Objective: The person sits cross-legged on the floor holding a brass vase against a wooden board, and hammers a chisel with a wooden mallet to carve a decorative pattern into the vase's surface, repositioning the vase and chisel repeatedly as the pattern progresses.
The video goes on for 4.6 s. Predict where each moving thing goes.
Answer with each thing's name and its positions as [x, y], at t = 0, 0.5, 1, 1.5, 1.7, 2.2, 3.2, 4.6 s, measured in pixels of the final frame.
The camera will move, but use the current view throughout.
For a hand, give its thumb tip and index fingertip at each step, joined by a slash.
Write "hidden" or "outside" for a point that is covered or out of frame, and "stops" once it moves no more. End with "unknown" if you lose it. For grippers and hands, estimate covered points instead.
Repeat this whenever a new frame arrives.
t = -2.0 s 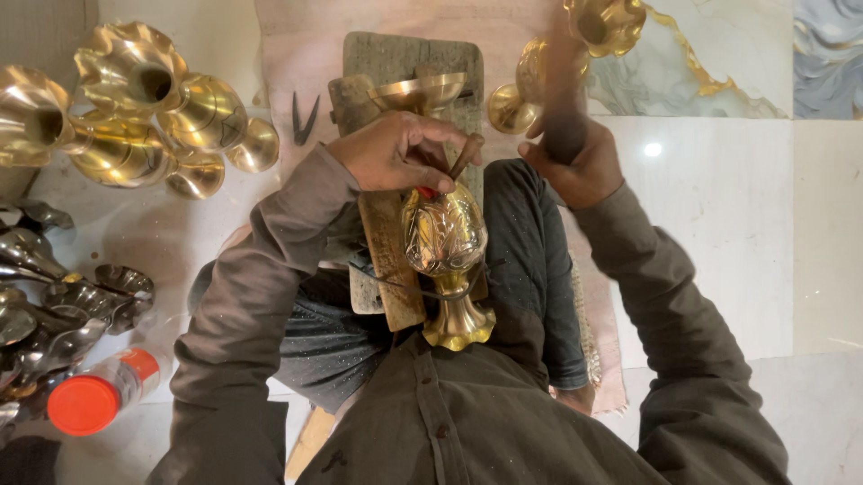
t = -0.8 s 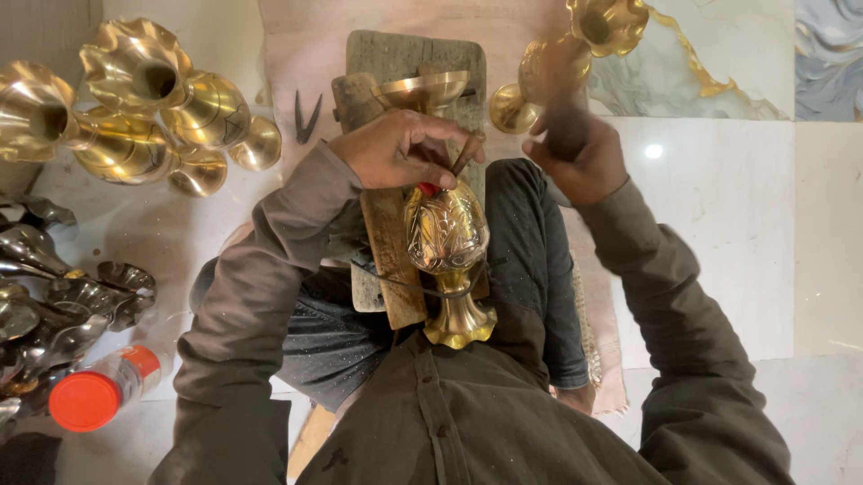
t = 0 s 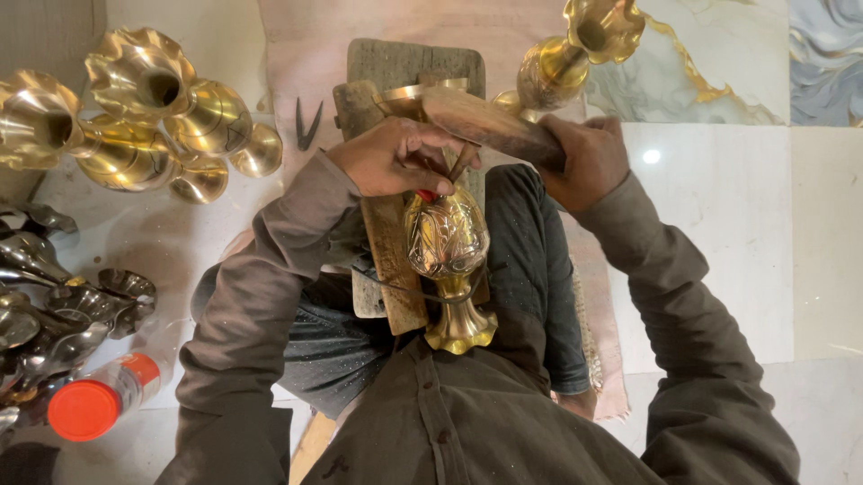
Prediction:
small metal chisel: [461, 164] [459, 163] [457, 163] [455, 162] [455, 163] [451, 163] [447, 164] [437, 164]
wooden stick mallet: [495, 127] [491, 120] [489, 118] [489, 118] [482, 120] [480, 123] [472, 118] [551, 72]
left hand: [449, 192]/[477, 161] [448, 191]/[476, 156] [447, 191]/[472, 152] [447, 192]/[476, 157] [449, 191]/[470, 153] [449, 188]/[474, 154] [445, 189]/[469, 151] [436, 188]/[461, 153]
right hand: [534, 159]/[538, 133] [529, 156]/[531, 133] [526, 154]/[529, 126] [525, 155]/[527, 118] [535, 159]/[531, 124] [524, 153]/[525, 129] [526, 145]/[527, 127] [516, 124]/[528, 107]

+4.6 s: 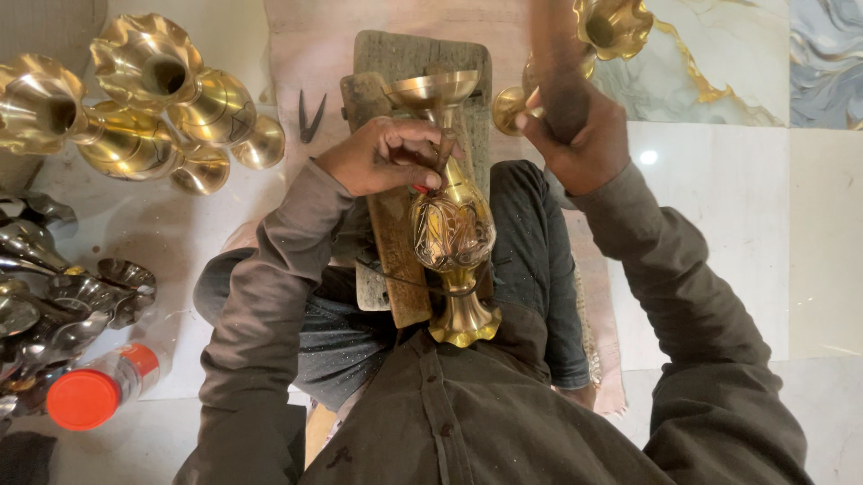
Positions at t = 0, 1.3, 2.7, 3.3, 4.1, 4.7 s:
small metal chisel: [442, 158] [434, 160] [422, 160] stops
wooden stick mallet: [558, 67] [505, 208] [434, 98] [429, 54] [443, 101] [439, 60]
left hand: [442, 182]/[467, 147] [452, 161]/[440, 137] [438, 177]/[405, 141] [437, 177]/[410, 138] [441, 176]/[418, 151] [441, 175]/[414, 135]
right hand: [522, 120]/[535, 103] [525, 252]/[539, 223] [520, 105]/[501, 66] [530, 102]/[503, 69] [525, 91]/[508, 69] [516, 92]/[506, 64]

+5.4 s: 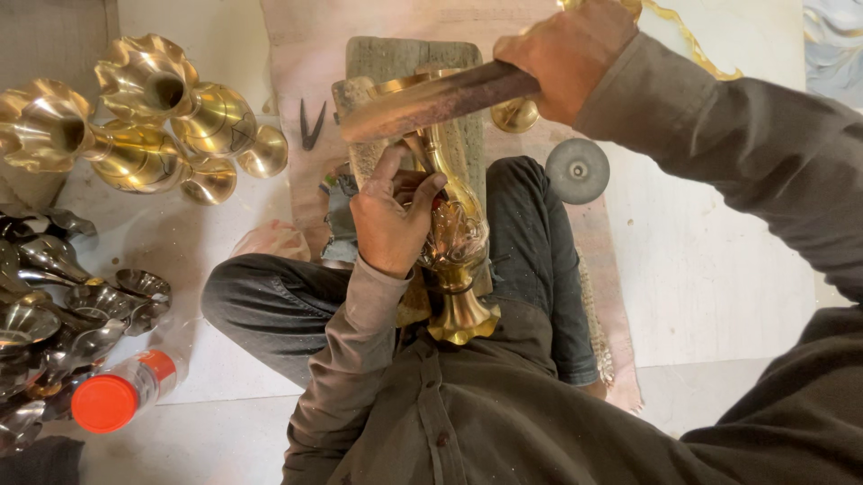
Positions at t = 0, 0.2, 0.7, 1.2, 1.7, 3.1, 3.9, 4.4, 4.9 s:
small metal chisel: [421, 156] [423, 158] [425, 158] [426, 156] [428, 155] [433, 156] [428, 154] [361, 141] [437, 145]
wooden stick mallet: [440, 100] [438, 62] [443, 104] [456, 55] [488, 34] [448, 102] [450, 102] [525, 103] [520, 202]
left hand: [441, 176]/[417, 149] [439, 177]/[416, 138] [442, 177]/[423, 145] [443, 177]/[423, 142] [441, 176]/[427, 141] [446, 177]/[426, 149] [443, 177]/[425, 145] [389, 154]/[370, 124] [446, 172]/[445, 131]
right hand: [532, 85]/[509, 69] [520, 100]/[501, 72] [526, 106]/[509, 86] [526, 104]/[506, 76] [507, 97]/[511, 66] [532, 102]/[515, 79] [535, 97]/[521, 84] [536, 175]/[545, 150] [531, 250]/[547, 231]

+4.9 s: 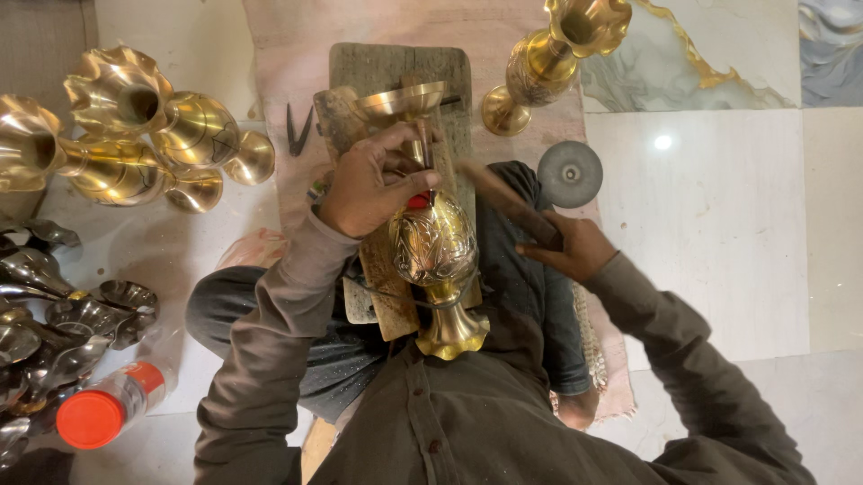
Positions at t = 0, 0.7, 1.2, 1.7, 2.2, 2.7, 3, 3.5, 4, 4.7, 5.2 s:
small metal chisel: [425, 152] [441, 154] [443, 152] [445, 152] stops
wooden stick mallet: [512, 206] [531, 127] [538, 96] [514, 98] [497, 105] [501, 108] [523, 87] [530, 87] [543, 86] [550, 86] [552, 85]
left hand: [435, 180]/[433, 137] [443, 187]/[438, 133] [443, 183]/[438, 128] [446, 185]/[438, 127] [450, 185]/[447, 124] [449, 186]/[442, 126] [443, 183]/[439, 126] [447, 187]/[447, 127] [448, 185]/[450, 129] [448, 188]/[459, 138] [446, 188]/[461, 134]
right hand: [524, 255]/[539, 235] [545, 180]/[554, 172] [519, 157]/[520, 152] [514, 158]/[515, 145] [516, 159]/[516, 145] [514, 159]/[515, 143] [511, 156]/[510, 143] [507, 151]/[511, 139] [513, 149]/[515, 135] [515, 150]/[519, 139] [516, 154]/[518, 142]

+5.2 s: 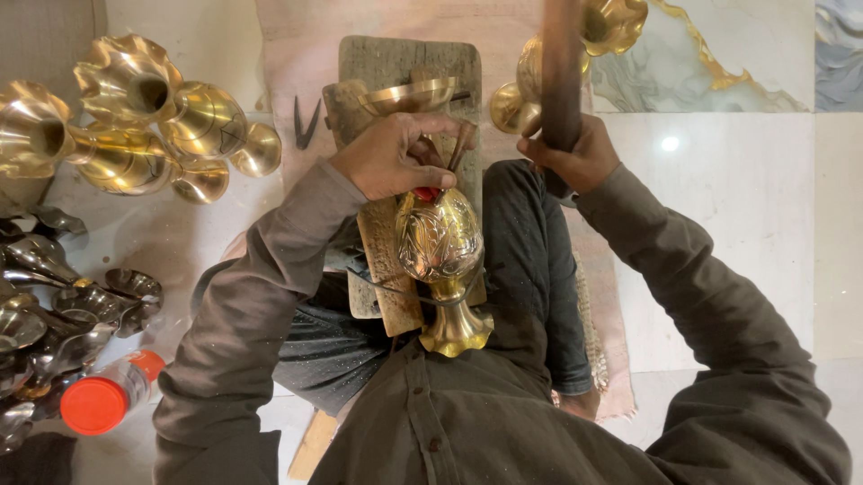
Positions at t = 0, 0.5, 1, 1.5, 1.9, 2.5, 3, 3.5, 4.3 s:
wooden stick mallet: [562, 84] [569, 82] [567, 77] [558, 78] [551, 80] [503, 119] [497, 115] [494, 115] [510, 94]
right hand: [524, 152]/[526, 140] [526, 146]/[530, 130] [527, 151]/[532, 134] [526, 152]/[532, 136] [526, 145]/[537, 131] [530, 148]/[538, 128] [527, 148]/[536, 126] [526, 143]/[538, 121] [524, 138]/[534, 114]

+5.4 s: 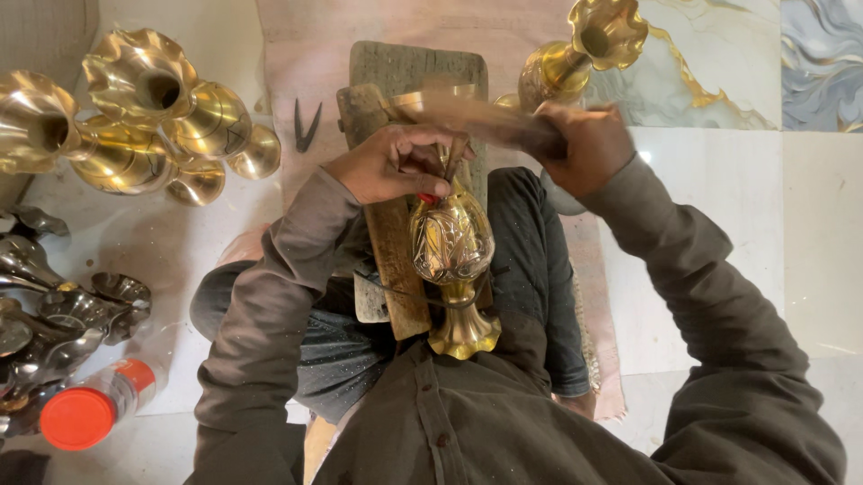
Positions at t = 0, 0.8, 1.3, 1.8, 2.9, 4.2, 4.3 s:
small metal chisel: [452, 163] [374, 139] [363, 205] [358, 186] [459, 188] [427, 168] [427, 166]
wooden stick mallet: [494, 123] [511, 148] [493, 65] [478, 56] [521, 216] [543, 169] [548, 133]
left hand: [452, 190]/[478, 137] [399, 149]/[384, 105] [386, 205]/[334, 182] [371, 169]/[327, 150] [451, 217]/[467, 170] [434, 192]/[427, 149] [433, 192]/[421, 146]
right hand: [528, 149]/[534, 129] [518, 185]/[535, 172] [444, 59]/[434, 41] [404, 66]/[415, 61] [544, 263]/[549, 202] [588, 205]/[574, 156] [589, 179]/[577, 124]

